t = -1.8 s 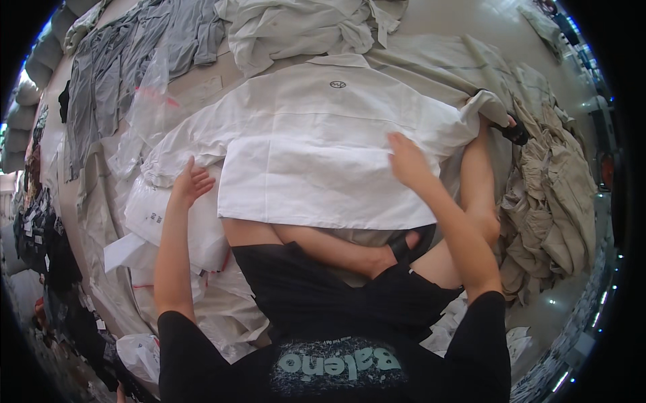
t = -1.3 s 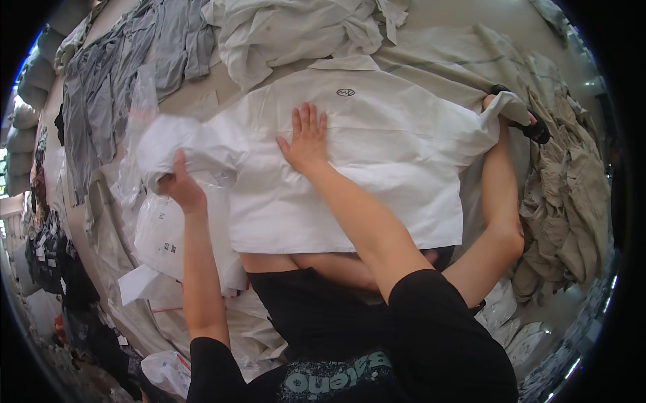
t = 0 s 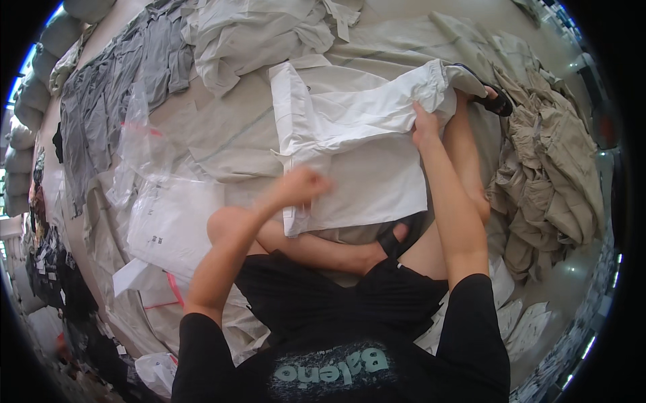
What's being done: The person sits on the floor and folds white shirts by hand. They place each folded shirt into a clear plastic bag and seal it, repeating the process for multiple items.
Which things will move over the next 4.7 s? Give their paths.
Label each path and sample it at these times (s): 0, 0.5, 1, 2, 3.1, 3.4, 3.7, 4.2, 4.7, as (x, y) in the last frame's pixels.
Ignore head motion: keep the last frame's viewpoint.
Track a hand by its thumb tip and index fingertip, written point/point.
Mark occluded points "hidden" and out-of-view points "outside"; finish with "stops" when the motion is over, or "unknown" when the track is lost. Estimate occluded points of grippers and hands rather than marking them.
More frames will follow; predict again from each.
white collared shirt: (348, 146) (349, 146) (343, 146) (343, 150) (312, 154) (309, 155) (310, 155) (316, 161) (322, 162)
left hand: (331, 189)/(322, 195) (298, 120)/(287, 98) (290, 97)/(293, 74) (291, 103)/(284, 89) (247, 104)/(252, 100) (231, 96)/(240, 90) (264, 87)/(270, 80) (310, 218)/(316, 220) (320, 109)/(307, 112)
right hand: (412, 101)/(415, 98) (424, 94)/(422, 92) (370, 217)/(346, 192) (328, 196)/(344, 189) (341, 168)/(343, 145) (329, 181)/(336, 158) (316, 202)/(316, 179) (369, 155)/(348, 173) (349, 192)/(349, 183)

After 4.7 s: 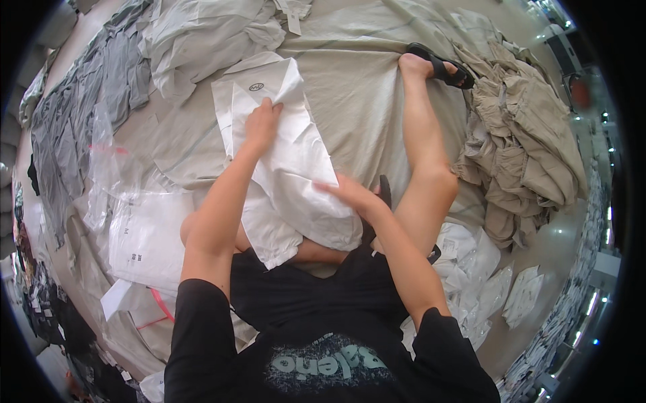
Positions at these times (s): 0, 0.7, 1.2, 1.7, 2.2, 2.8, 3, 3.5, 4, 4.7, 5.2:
white collared shirt: (288, 156) (286, 153) (277, 155) (281, 159) (284, 154) (273, 138) (273, 146) (283, 167) stops
left hand: (282, 104)/(269, 109) (291, 174)/(289, 144) (297, 186)/(293, 161) (261, 113)/(256, 107) (267, 134)/(265, 117) (290, 167)/(284, 138) (281, 147)/(273, 127) (227, 149)/(236, 159) (239, 155)/(231, 160) (248, 121)/(246, 121) (267, 161)/(263, 150)
right hand: (317, 182)/(317, 174) (310, 124)/(314, 104) (287, 86)/(288, 72) (272, 91)/(278, 85) (267, 95)/(275, 89) (277, 66)/(273, 67) (329, 134)/(310, 125) (320, 168)/(310, 158) (273, 148)/(280, 124) (262, 145)/(265, 129) (283, 151)/(287, 146)

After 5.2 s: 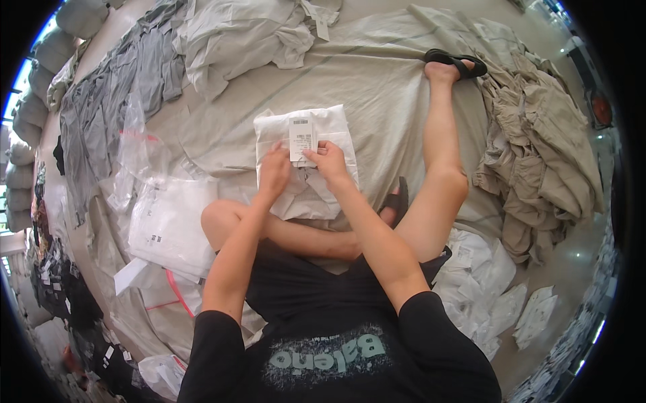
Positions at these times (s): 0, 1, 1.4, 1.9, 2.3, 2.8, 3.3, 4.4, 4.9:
white collared shirt: (305, 166) (306, 162) (310, 160) (308, 142) (327, 149) (347, 154) (316, 170) (252, 268) (261, 265)
clear plastic bag with red zipper: (170, 222) (170, 222) (170, 222) (170, 222) (170, 222) (170, 222) (166, 222) (203, 220) (178, 196)
left hand: (291, 157)/(287, 147) (285, 164)/(273, 161) (287, 167)/(276, 166) (319, 173)/(305, 162) (301, 188)/(296, 181) (223, 239)/(218, 232) (172, 223)/(168, 220) (227, 242)/(228, 226) (199, 222)/(196, 213)
right hand: (306, 149)/(310, 144) (328, 165)/(342, 144) (331, 166)/(343, 143) (296, 167)/(321, 146) (324, 161)/(331, 148) (352, 160)/(353, 141) (325, 189)/(318, 165) (287, 269)/(249, 253) (306, 263)/(274, 246)

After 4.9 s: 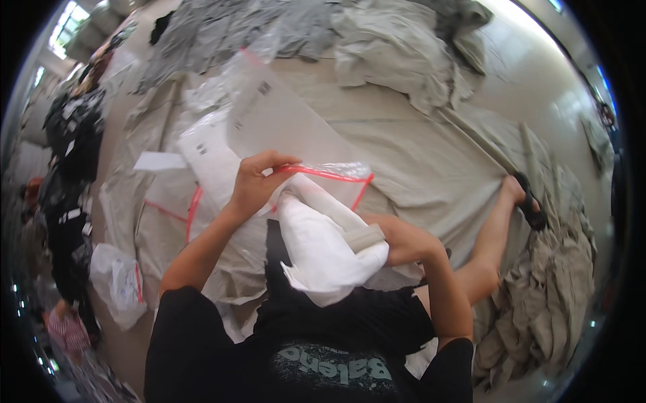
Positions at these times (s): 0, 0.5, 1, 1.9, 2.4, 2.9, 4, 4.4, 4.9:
white collared shirt: (325, 242) (365, 190) (376, 179) (387, 191) (385, 187) (397, 198) (407, 194) (417, 186) (407, 177)
clear plastic bag with red zipper: (288, 136) (339, 120) (366, 127) (390, 151) (385, 149) (403, 146) (415, 169) (421, 171) (407, 170)
left hand: (294, 170)/(298, 161) (338, 177)/(348, 166) (332, 175)/(339, 166) (388, 207)/(397, 203) (363, 195)/(364, 192) (368, 194)/(369, 191) (377, 221)/(379, 204) (394, 228)/(397, 221) (386, 222)/(386, 214)
right hand: (365, 263)/(349, 234) (386, 221)/(384, 193) (396, 206)/(400, 189) (382, 209)/(389, 207) (381, 197)/(389, 187) (404, 205)/(404, 196) (415, 189)/(430, 186) (414, 189)/(427, 182) (414, 188)/(433, 171)

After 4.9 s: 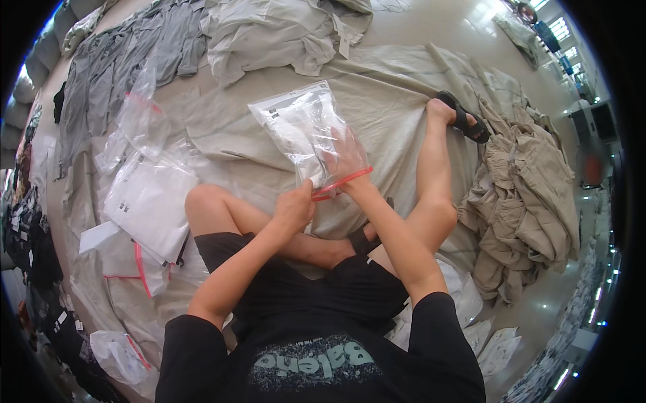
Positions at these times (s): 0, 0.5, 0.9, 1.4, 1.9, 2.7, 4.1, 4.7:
white collared shirt: (313, 146) (318, 145) (313, 146) (311, 146) (318, 149) (322, 148) (291, 172) (304, 173)
clear plastic bag with red zipper: (311, 139) (316, 140) (313, 142) (311, 144) (318, 149) (322, 148) (291, 172) (303, 169)
left hand: (311, 199)/(307, 191) (311, 203)/(307, 198) (310, 201)/(305, 198) (306, 208)/(302, 203) (308, 214)/(302, 208) (300, 190)/(296, 186) (375, 171)/(374, 165) (272, 141)/(277, 131)
right hand: (325, 153)/(338, 128) (306, 184)/(304, 163) (314, 154)/(323, 128) (313, 171)/(330, 144) (318, 187)/(336, 157) (367, 193)/(366, 182) (386, 167)/(383, 161) (390, 157)/(388, 154)

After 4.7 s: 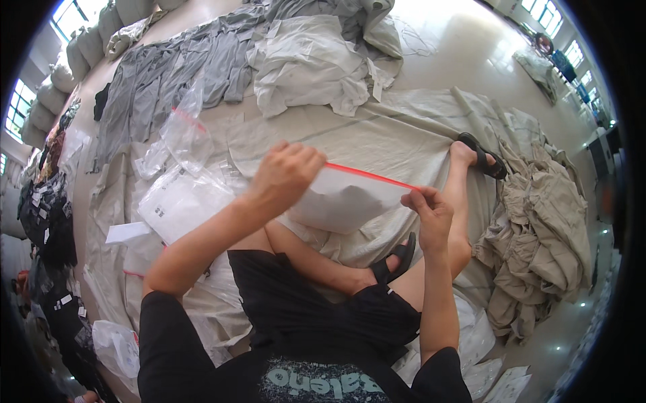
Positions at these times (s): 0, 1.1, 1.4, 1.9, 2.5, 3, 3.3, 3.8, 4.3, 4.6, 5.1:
white collared shirt: (338, 199) (342, 200) (336, 197) (499, 275) hidden hidden hidden hidden hidden hidden hidden
clear plastic bag with red zipper: (338, 196) (342, 200) (336, 197) (499, 275) hidden hidden hidden hidden hidden hidden hidden
white collared shirt: (311, 65) (311, 65) (311, 65) (311, 65) (311, 65) (311, 65) (311, 65) (321, 60) (351, 174) (353, 180) (345, 205)
left hand: (315, 169)/(319, 161) (338, 178)/(330, 181) (305, 163)/(309, 168) (310, 180)/(310, 183) (306, 201)/(300, 201) (312, 186)/(309, 187) (312, 179)/(309, 179) (261, 152)/(257, 148) (327, 227)/(328, 220) (357, 279)/(352, 276) (326, 143)/(321, 144)
right hand: (413, 191)/(412, 188) (351, 179)/(364, 162) (369, 186)/(363, 186) (533, 296)/(527, 287) (477, 273)/(472, 263) (371, 123)/(370, 122) (326, 83)/(327, 88) (357, 52)/(353, 46) (381, 196)/(391, 188) (359, 183)/(371, 178) (341, 255)/(341, 247)

